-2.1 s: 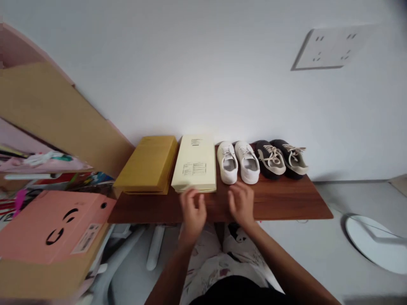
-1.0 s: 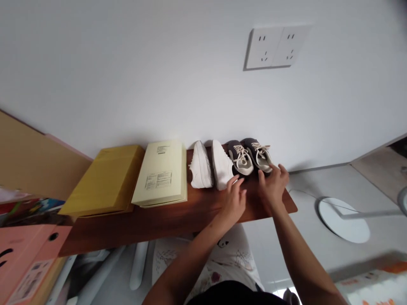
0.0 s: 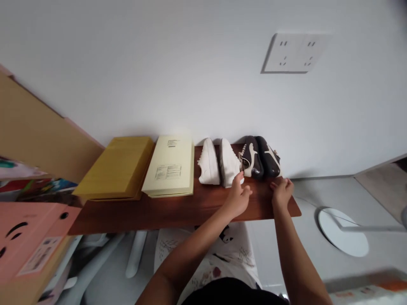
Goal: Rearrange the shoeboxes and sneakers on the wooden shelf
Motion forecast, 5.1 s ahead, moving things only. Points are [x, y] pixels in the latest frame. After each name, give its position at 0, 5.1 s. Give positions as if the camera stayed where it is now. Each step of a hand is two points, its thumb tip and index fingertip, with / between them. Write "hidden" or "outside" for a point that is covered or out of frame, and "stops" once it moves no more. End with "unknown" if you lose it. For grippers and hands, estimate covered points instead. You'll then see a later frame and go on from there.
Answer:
left hand: [248, 186]/[242, 173] [82, 188]/[82, 186]
right hand: [284, 179]/[284, 178] [119, 190]/[135, 184]

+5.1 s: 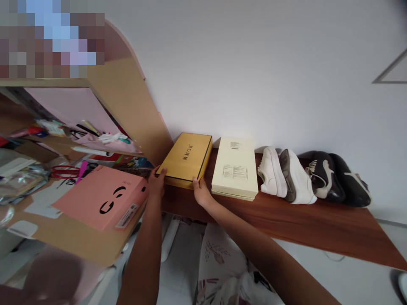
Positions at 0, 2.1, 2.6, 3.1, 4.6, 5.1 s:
left hand: [165, 168]/[161, 166] [222, 186]/[216, 172] [219, 188]/[220, 183] [214, 182]/[210, 178] [276, 207]/[269, 193] [283, 188]/[273, 183]
right hand: [194, 176]/[198, 174] [248, 177]/[239, 174] unknown

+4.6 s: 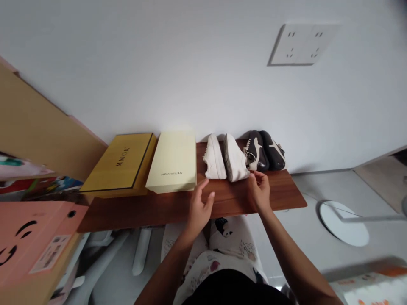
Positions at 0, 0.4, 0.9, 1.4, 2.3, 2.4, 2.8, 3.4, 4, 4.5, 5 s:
mustard yellow shoebox: [121, 164] [121, 164] [121, 164] [121, 164] [121, 164] [121, 164] [121, 164] [121, 164] [121, 164] [119, 165] [104, 166]
white sneaker: [235, 159] [235, 158] [234, 152] [230, 153] [230, 159] stops
left hand: [211, 194]/[206, 183] [223, 173]/[216, 170] [226, 176]/[220, 169] [219, 174]/[217, 168] [266, 168]/[258, 163] unknown
right hand: [252, 177]/[254, 173] [235, 177]/[238, 171] [232, 177]/[234, 170] [228, 175]/[228, 167] [277, 159]/[277, 160] [276, 159]/[277, 161] [269, 166]/[273, 161] [266, 166]/[268, 164] [245, 181]/[245, 177] [182, 180]/[181, 181] [154, 192]/[156, 186]

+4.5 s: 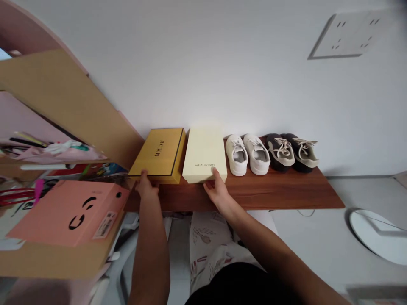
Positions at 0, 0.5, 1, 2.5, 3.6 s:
mustard yellow shoebox: [158, 154] [150, 153] [162, 155] [167, 152] [167, 152]
left hand: [148, 171]/[141, 171] [163, 175]/[156, 172] [173, 185]/[173, 185] unknown
right hand: [214, 171]/[211, 172] [195, 178]/[195, 173] [197, 186]/[195, 186] [289, 178]/[288, 177] [326, 172]/[327, 172]

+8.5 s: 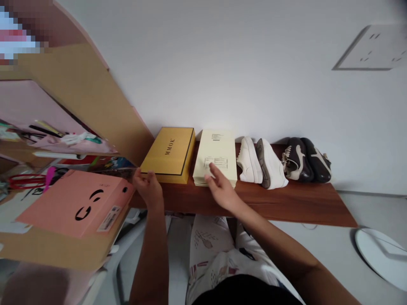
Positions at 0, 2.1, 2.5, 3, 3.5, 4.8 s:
right hand: [205, 177]/[209, 164] [233, 168]/[236, 154] [239, 173]/[236, 164] [236, 177]/[229, 170] [235, 177]/[231, 172] [273, 183]/[275, 177]

